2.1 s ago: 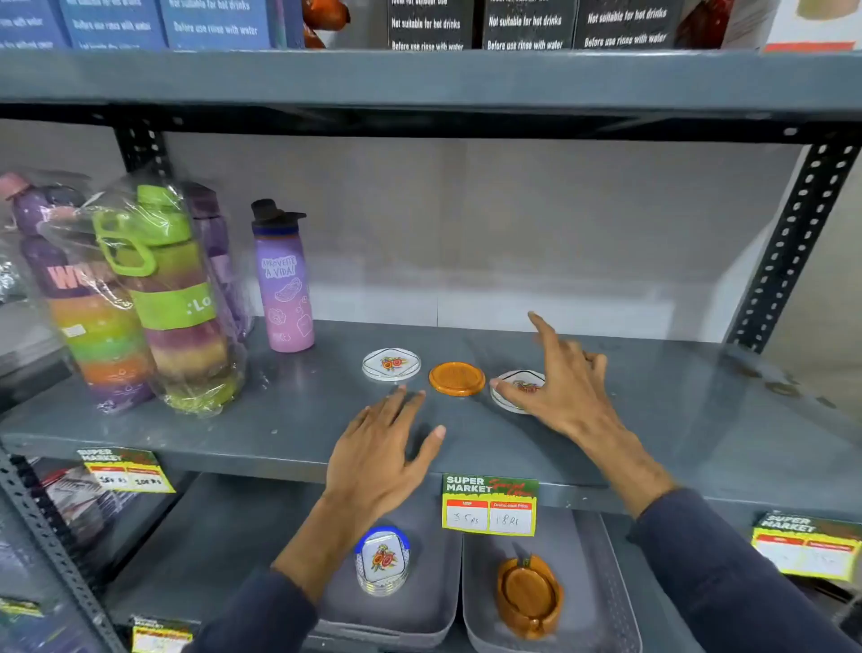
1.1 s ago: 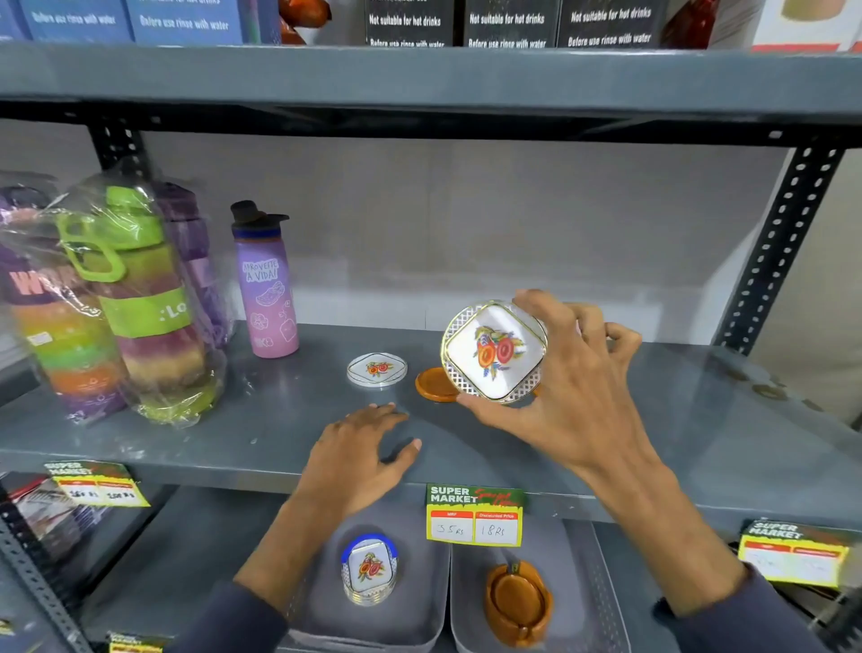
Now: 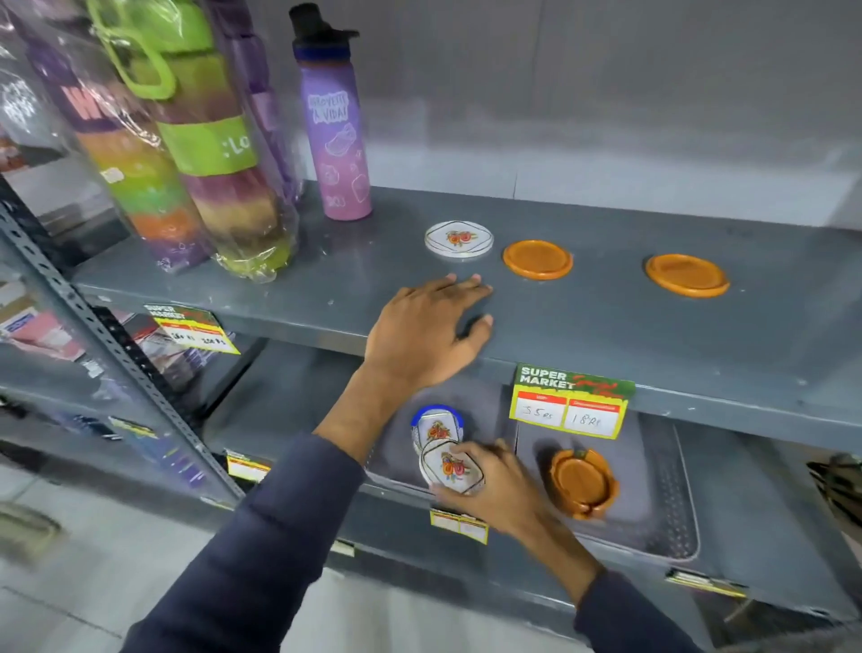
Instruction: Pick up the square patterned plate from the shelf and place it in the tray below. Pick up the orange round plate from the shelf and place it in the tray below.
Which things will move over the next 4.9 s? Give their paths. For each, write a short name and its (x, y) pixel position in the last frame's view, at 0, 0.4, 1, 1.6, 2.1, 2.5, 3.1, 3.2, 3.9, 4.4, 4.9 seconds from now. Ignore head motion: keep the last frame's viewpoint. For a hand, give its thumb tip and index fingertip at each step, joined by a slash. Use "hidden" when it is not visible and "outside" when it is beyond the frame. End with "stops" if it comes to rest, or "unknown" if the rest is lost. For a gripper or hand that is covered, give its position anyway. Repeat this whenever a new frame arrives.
white floral square-patterned plate: (453, 467) (433, 451) (434, 434) stops
orange round plate: (687, 275) (687, 275) (687, 275) (687, 275) (687, 275) (681, 272) (794, 142) outside (591, 504) (583, 478) (578, 475)
right hand: (428, 493)/(447, 448) (413, 470)/(434, 434) (426, 455)/(431, 420) (420, 449)/(429, 398) (550, 268)/(601, 205) (641, 273)/(713, 239) (632, 261)/outside (647, 269)/outside (566, 549)/(605, 487) (560, 493)/(578, 470) (560, 488)/(576, 471)

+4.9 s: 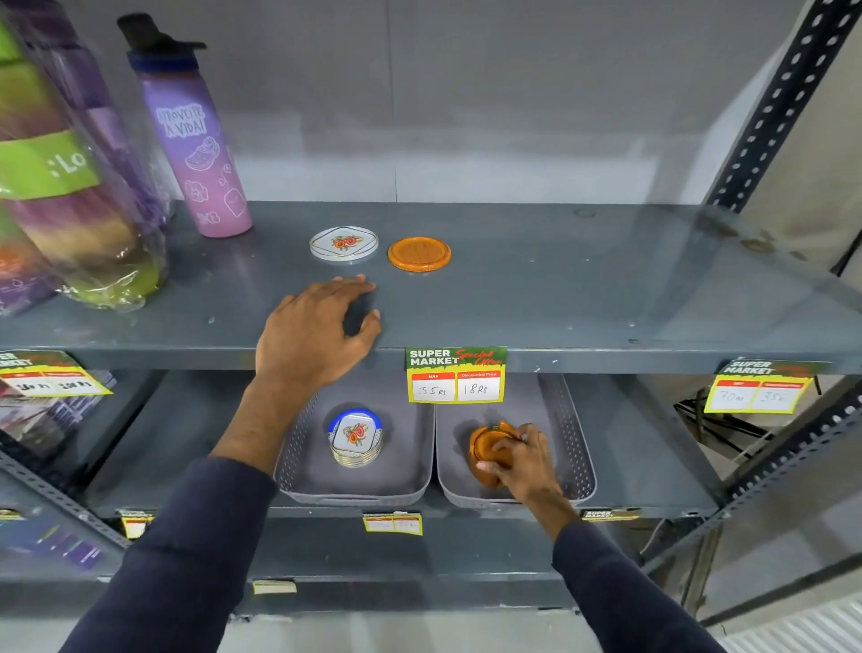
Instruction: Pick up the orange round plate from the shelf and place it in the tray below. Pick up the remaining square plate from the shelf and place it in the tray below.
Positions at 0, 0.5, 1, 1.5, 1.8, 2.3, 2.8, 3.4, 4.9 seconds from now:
white floral square-patterned plate: (343, 242) (343, 242) (343, 242) (332, 227) (285, 156) (327, 321) (346, 466) (344, 445) (352, 425)
left hand: (372, 312)/(368, 283) (373, 315)/(370, 284) (374, 315)/(371, 283) (372, 313)/(367, 282) (371, 315)/(359, 304) (363, 310)/(362, 280) (372, 309)/(372, 279) (371, 312)/(369, 283) (371, 314)/(370, 286)
right hand: (479, 463)/(492, 445) (512, 357)/(522, 344) (333, 216)/(370, 150) (302, 245)/(334, 174) (255, 252)/(316, 77) (311, 421)/(343, 282) (325, 497)/(346, 462) (328, 468)/(345, 433) (391, 260)/(428, 197)

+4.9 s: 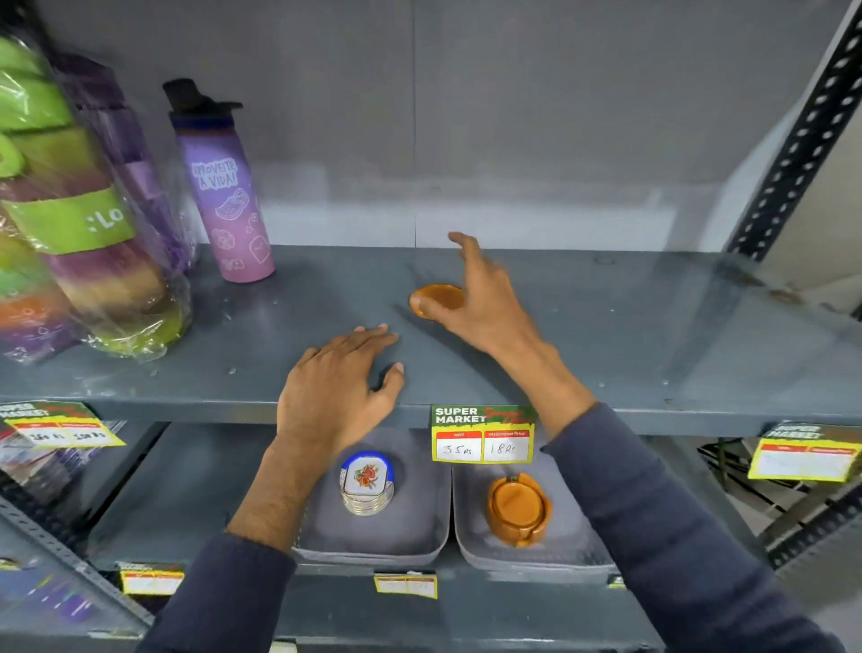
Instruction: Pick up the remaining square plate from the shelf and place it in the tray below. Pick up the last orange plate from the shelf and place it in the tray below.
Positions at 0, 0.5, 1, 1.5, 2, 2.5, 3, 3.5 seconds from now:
orange round plate: (439, 302) (442, 243) (522, 314) (515, 518) (519, 500) (513, 504) (505, 505) (494, 493)
left hand: (393, 366)/(392, 336) (395, 366)/(392, 333) (392, 376)/(382, 354) (394, 366)/(391, 334) stops
right hand: (414, 311)/(451, 248) (432, 285)/(503, 206) (521, 432)/(598, 324) (509, 556)/(526, 510) (510, 522)/(528, 503) (501, 551)/(514, 469) (526, 553)/(498, 471) (360, 518)/(370, 436)

